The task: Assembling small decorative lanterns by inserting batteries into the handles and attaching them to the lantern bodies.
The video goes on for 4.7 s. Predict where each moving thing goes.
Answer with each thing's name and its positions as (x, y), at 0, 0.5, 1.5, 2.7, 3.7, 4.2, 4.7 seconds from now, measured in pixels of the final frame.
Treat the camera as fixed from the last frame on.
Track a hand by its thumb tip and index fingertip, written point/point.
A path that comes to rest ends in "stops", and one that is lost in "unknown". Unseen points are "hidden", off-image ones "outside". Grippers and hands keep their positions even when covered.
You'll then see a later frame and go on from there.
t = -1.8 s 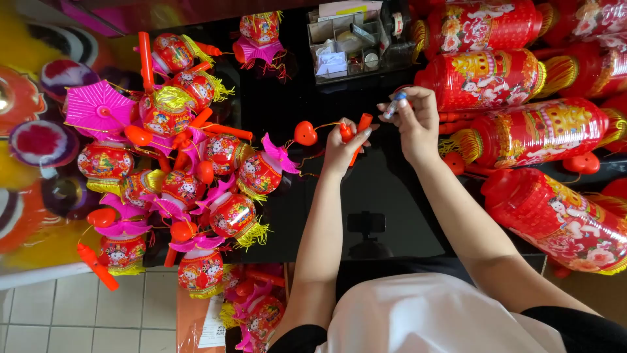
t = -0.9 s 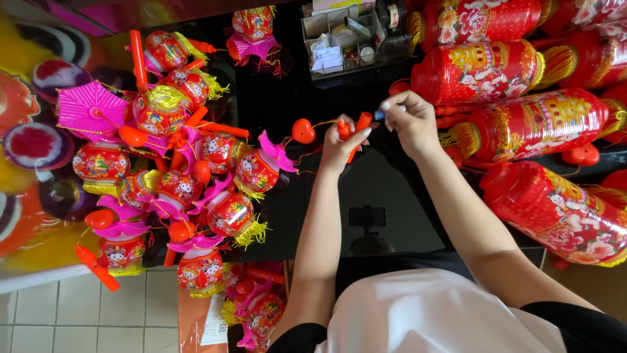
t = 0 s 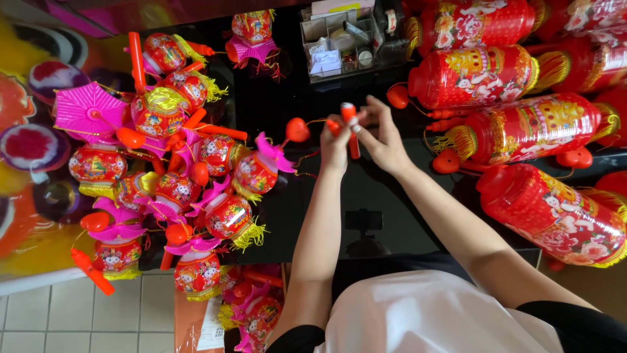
red-orange plastic lantern handle: (352, 130) (362, 134) (367, 128) (369, 131) (370, 132) (372, 142) (372, 142)
left hand: (358, 119)/(351, 123) (330, 111)/(338, 112) (354, 113)/(357, 108) (361, 120)/(357, 105) (365, 123)/(362, 108) (364, 130)/(368, 112) (365, 134)/(368, 111)
right hand: (356, 127)/(368, 99) (365, 142)/(364, 133) (372, 136)/(375, 127) (367, 142)/(376, 129) (368, 141)/(371, 133) (381, 131)/(368, 153) (381, 131)/(372, 160)

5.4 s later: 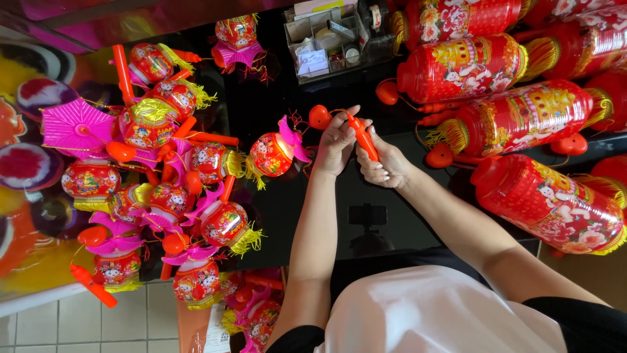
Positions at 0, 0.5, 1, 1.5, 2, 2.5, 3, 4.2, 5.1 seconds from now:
small round red lantern with pink roof: (271, 154) (271, 154) (271, 154) (287, 111) (289, 97) (320, 161) (349, 160) (323, 147) (327, 149)
red-orange plastic lantern handle: (364, 140) (365, 139) (366, 137) (381, 128) (378, 127) (377, 125) (385, 119) (386, 128) (384, 132)
left hand: (354, 130)/(355, 108) (355, 130)/(358, 112) (355, 127)/(358, 110) (335, 146)/(308, 114) (312, 116)/(302, 84) (336, 142)/(315, 128) (352, 164)/(334, 120) (328, 147)/(330, 121) (338, 151)/(327, 119)
right hand: (374, 126)/(367, 157) (374, 126)/(367, 156) (374, 125)/(367, 153) (383, 113)/(370, 116) (383, 113)/(367, 110) (385, 110)/(367, 110) (393, 105)/(373, 107) (391, 115)/(373, 121) (388, 117)/(374, 120)

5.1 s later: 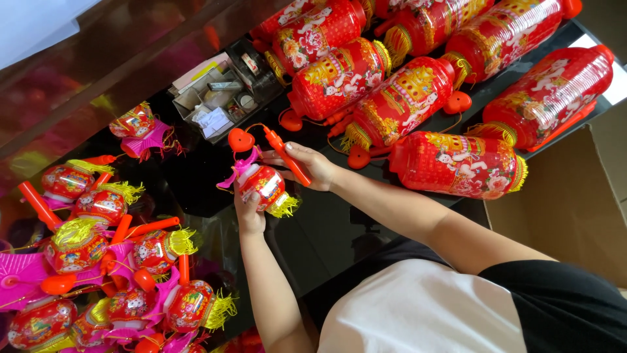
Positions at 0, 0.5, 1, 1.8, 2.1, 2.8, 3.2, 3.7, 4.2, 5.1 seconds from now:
small round red lantern with pink roof: (262, 186) (263, 184) (261, 181) (269, 231) (286, 248) (270, 239) (275, 225) (260, 245) (261, 242) (270, 223)
red-orange plastic lantern handle: (288, 159) (288, 158) (283, 159) (307, 204) (317, 214) (305, 211) (308, 198) (310, 200) (313, 198) (310, 194)
left hand: (258, 191)/(241, 165) (265, 188)/(242, 163) (270, 179)/(244, 161) (300, 238)/(279, 231) (303, 258)/(314, 266) (284, 253)/(270, 230) (297, 240)/(295, 247) (260, 252)/(271, 255) (260, 244)/(264, 251) (278, 215)/(281, 249)
right hand: (285, 145)/(275, 153) (286, 146)/(275, 149) (279, 147)/(272, 150) (321, 213)/(301, 199) (349, 245)/(324, 232) (313, 224)/(295, 207) (324, 227)/(311, 217) (340, 239)/(316, 225) (332, 233)/(317, 220) (327, 227)/(313, 213)

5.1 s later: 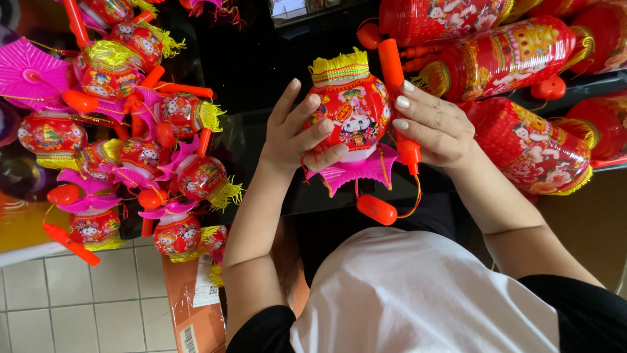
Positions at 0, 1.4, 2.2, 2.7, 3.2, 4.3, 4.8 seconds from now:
small round red lantern with pink roof: (349, 116) (300, 94) (250, 25) stops
red-orange plastic lantern handle: (400, 104) (362, 82) (359, 85) (359, 81) (346, 75) (348, 70) (349, 71)
left hand: (345, 118)/(350, 146) (294, 91)/(251, 83) (348, 66)/(355, 48) (352, 62)/(361, 52) (331, 64)/(337, 52) (326, 63)/(329, 51) (327, 62)/(329, 50)
right hand: (399, 146)/(394, 125) (362, 68)/(347, 70) (361, 75)/(351, 88) (358, 67)/(353, 89) (355, 79)/(346, 85) (370, 69)/(367, 90) (366, 72)/(367, 86)

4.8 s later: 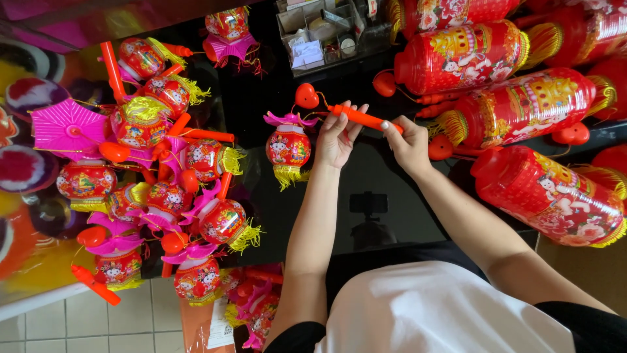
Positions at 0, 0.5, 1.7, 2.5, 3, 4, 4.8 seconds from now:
red-orange plastic lantern handle: (367, 121) (367, 121) (368, 123) (360, 138) (344, 127) (365, 116) (357, 132)
left hand: (346, 113)/(348, 101) (344, 113)/(347, 102) (343, 113)/(349, 103) (328, 105)/(340, 105) (328, 108)/(340, 110) stops
right hand: (384, 123)/(385, 135) (382, 126)/(382, 131) (376, 131)/(386, 123) (362, 148)/(364, 141) (335, 133)/(341, 122) (363, 122)/(368, 106) (361, 142)/(361, 139)

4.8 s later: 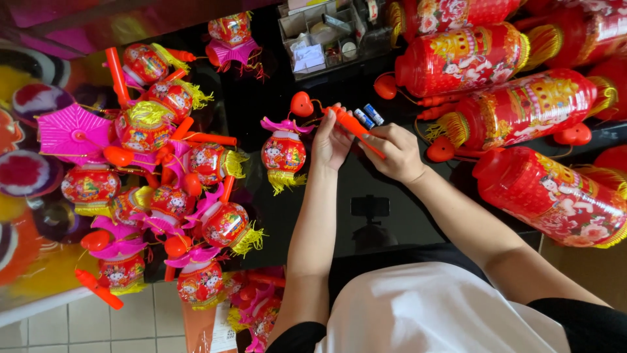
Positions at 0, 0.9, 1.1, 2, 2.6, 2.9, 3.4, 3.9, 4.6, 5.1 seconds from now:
left hand: (331, 111)/(338, 105) (342, 114)/(342, 105) (343, 115)/(342, 104) stops
right hand: (363, 142)/(363, 138) (363, 138)/(374, 134) (365, 137)/(374, 130) (366, 135)/(376, 142) (368, 136)/(371, 136) (364, 139)/(373, 128) (365, 134)/(372, 134) (365, 134)/(371, 131) (367, 132)/(375, 134) (373, 128)/(375, 134)

